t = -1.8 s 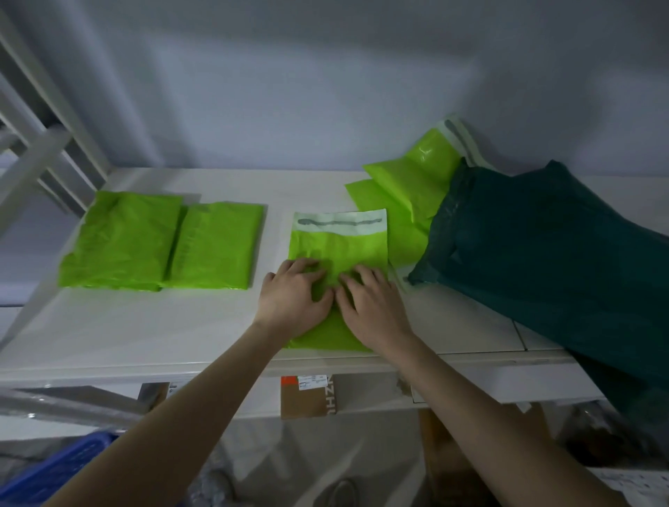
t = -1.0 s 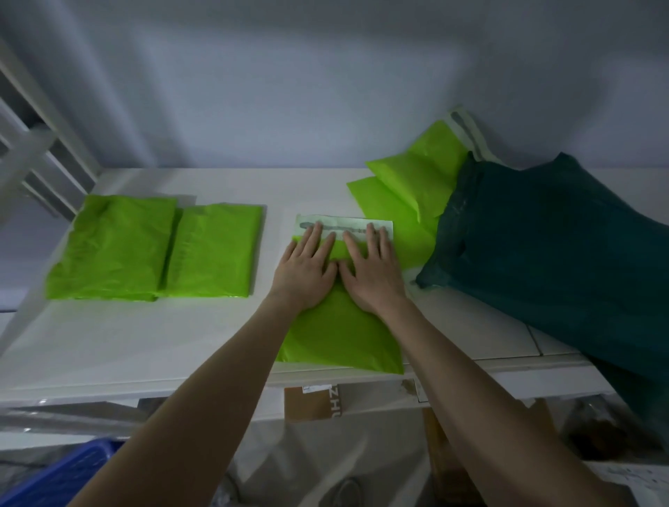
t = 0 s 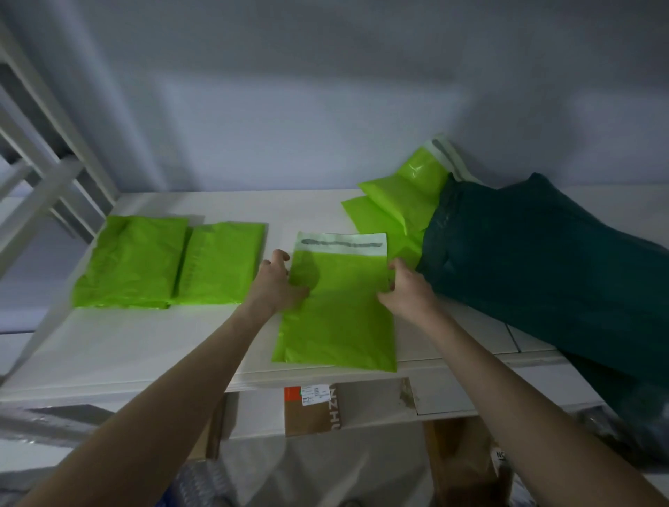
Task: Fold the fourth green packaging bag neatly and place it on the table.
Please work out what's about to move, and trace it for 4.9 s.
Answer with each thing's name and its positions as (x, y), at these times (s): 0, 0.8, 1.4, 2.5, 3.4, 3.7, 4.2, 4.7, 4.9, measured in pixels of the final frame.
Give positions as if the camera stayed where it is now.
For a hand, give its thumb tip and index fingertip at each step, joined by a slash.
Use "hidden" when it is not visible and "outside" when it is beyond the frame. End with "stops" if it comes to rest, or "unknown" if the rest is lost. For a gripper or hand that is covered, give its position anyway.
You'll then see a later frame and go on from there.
lime green mailer bag: (339, 301) (338, 280) (340, 279) (341, 286) (340, 292) (341, 294) (337, 290) stops
left hand: (307, 290)/(287, 258) (296, 259)/(301, 258) (282, 249)/(303, 246) (307, 275)/(305, 253) (302, 282)/(296, 256) (305, 290)/(294, 257) (330, 278)/(330, 252) stops
right hand: (378, 293)/(386, 268) (384, 264)/(383, 264) (399, 234)/(378, 251) (372, 286)/(372, 255) (366, 301)/(378, 265) (376, 306)/(378, 273) (337, 280)/(341, 259) (334, 280)/(334, 260) (336, 283)/(334, 260)

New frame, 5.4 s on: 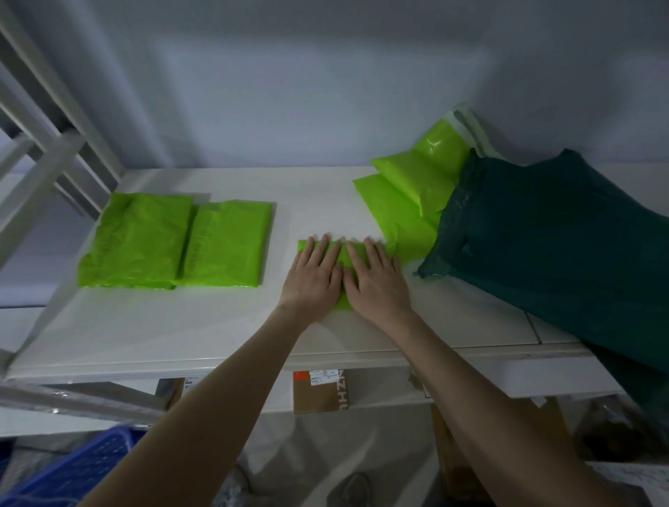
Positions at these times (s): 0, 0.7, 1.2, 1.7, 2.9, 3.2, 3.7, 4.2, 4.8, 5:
lime green mailer bag: (345, 270) (346, 272) (345, 265) (355, 256) (365, 253) (366, 254) (365, 253) (364, 256) (323, 240) (278, 216)
left hand: (338, 263)/(336, 236) (341, 260)/(325, 233) (279, 279)/(300, 260) (312, 307)/(311, 288) (348, 296)/(342, 274) (351, 294)/(349, 261) (345, 297)/(338, 276) (334, 272)/(325, 255) (286, 235)/(285, 233) (255, 229)/(244, 232)
right hand: (345, 265)/(350, 239) (346, 265)/(353, 236) (342, 270)/(343, 253) (322, 306)/(328, 290) (370, 300)/(376, 278) (378, 303)/(389, 285) (384, 301)/(411, 273) (392, 281)/(397, 271) (366, 265)/(379, 233) (329, 246)/(352, 232)

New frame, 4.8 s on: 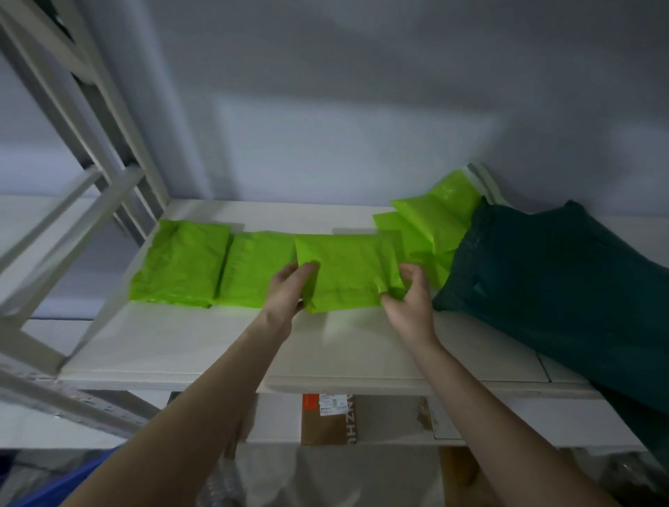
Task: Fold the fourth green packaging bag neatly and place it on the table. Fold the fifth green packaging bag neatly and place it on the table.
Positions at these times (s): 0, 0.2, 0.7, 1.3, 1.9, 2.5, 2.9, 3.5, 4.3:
lime green mailer bag: (349, 272) (312, 248) (269, 243) (256, 265) (246, 266) stops
lime green mailer bag: (444, 209) (444, 209) (444, 209) (444, 209) (444, 209) (444, 209) (444, 209) (445, 213) (492, 176)
left hand: (317, 265)/(316, 263) (290, 258)/(281, 260) (254, 243)/(233, 231) (211, 265)/(186, 237) (220, 241)/(204, 216) (357, 230)/(341, 205) (435, 245)/(427, 225) (448, 233)/(444, 229) (441, 204)/(415, 195)
right hand: (387, 297)/(399, 268) (354, 277)/(374, 266) (290, 267)/(302, 251) (263, 275)/(293, 264) (283, 265)/(309, 244) (419, 240)/(444, 222) (497, 249)/(517, 226) (499, 258)/(508, 232) (477, 206)/(486, 194)

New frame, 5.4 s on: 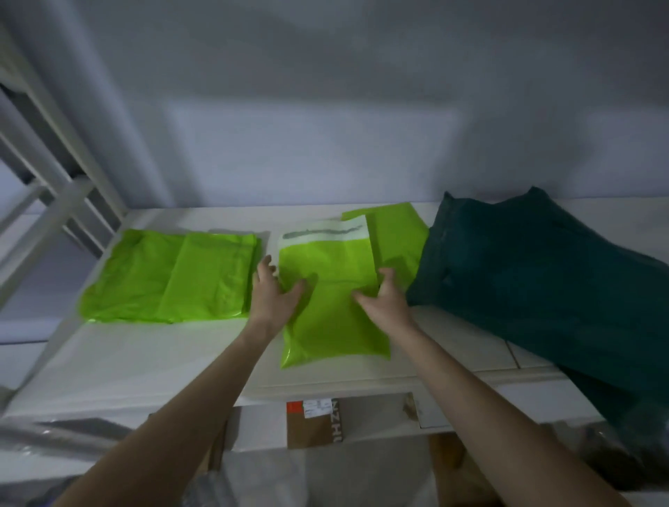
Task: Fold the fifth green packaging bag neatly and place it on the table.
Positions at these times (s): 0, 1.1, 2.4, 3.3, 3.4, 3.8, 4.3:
lime green mailer bag: (330, 293) (325, 316) (330, 320) (336, 313) (337, 303) (340, 295) (336, 309)
left hand: (306, 283)/(272, 259) (300, 296)/(293, 277) (300, 265)/(286, 245) (288, 292)/(282, 300) (291, 277)/(288, 285) (289, 279)/(292, 278) (299, 289)/(295, 272)
right hand: (351, 291)/(373, 271) (333, 298)/(345, 278) (369, 275)/(364, 251) (375, 295)/(371, 287) (378, 290)/(376, 278) (382, 279)/(381, 274) (364, 268)/(365, 278)

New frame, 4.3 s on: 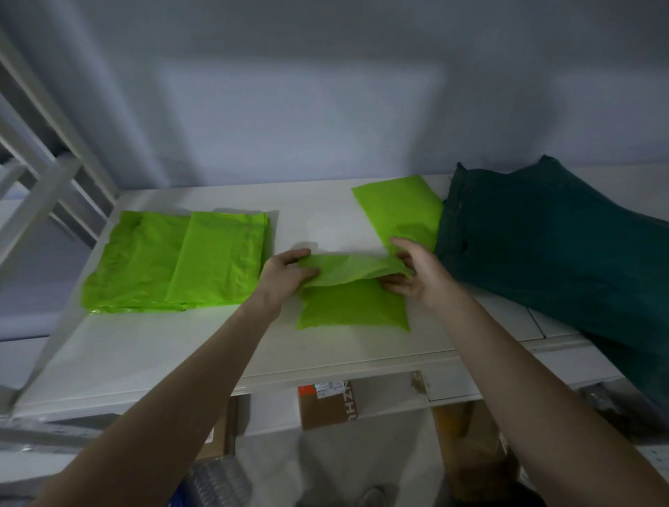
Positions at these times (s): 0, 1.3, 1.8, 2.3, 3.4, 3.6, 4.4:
lime green mailer bag: (353, 289) (366, 302) (366, 302) (363, 305) (361, 302) (360, 298) (350, 277)
left hand: (318, 269)/(310, 251) (321, 286)/(323, 272) (320, 302)/(324, 279) (335, 319)/(314, 279) (360, 296)/(349, 267) (356, 298)/(350, 270) (311, 283)/(316, 262)
right hand: (385, 244)/(385, 255) (397, 289)/(401, 295) (394, 302)/(405, 308) (395, 307)/(408, 302) (364, 293)/(364, 265) (362, 296)/(362, 268) (355, 281)/(344, 259)

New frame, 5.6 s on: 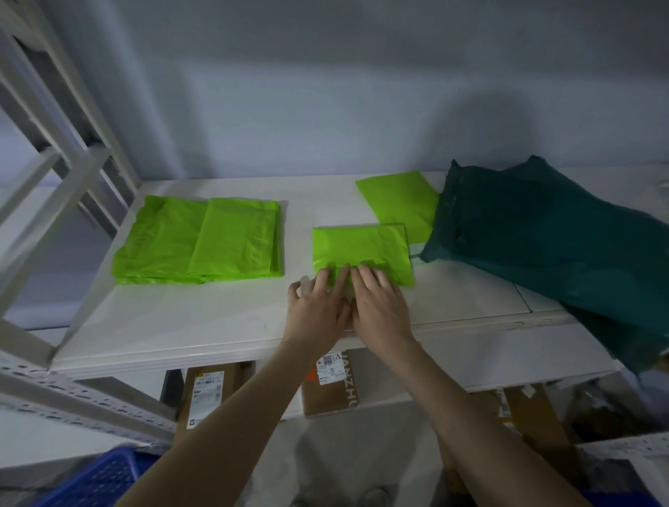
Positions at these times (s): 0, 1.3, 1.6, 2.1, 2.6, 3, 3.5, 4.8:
lime green mailer bag: (362, 255) (360, 256) (362, 255) (367, 253) (382, 220) (348, 208) (216, 188) (169, 229)
left hand: (344, 300)/(338, 278) (362, 299)/(352, 282) (346, 308)/(352, 278) (343, 261)/(319, 241) (362, 216)/(342, 225) (329, 209)/(313, 201) (193, 202)/(182, 191) (163, 220)/(153, 184)
right hand: (354, 304)/(356, 274) (382, 308)/(403, 296) (387, 291)/(410, 266) (392, 268)/(409, 248) (408, 225)/(428, 196) (366, 195)/(401, 154) (239, 199)/(261, 180) (184, 224)/(192, 194)

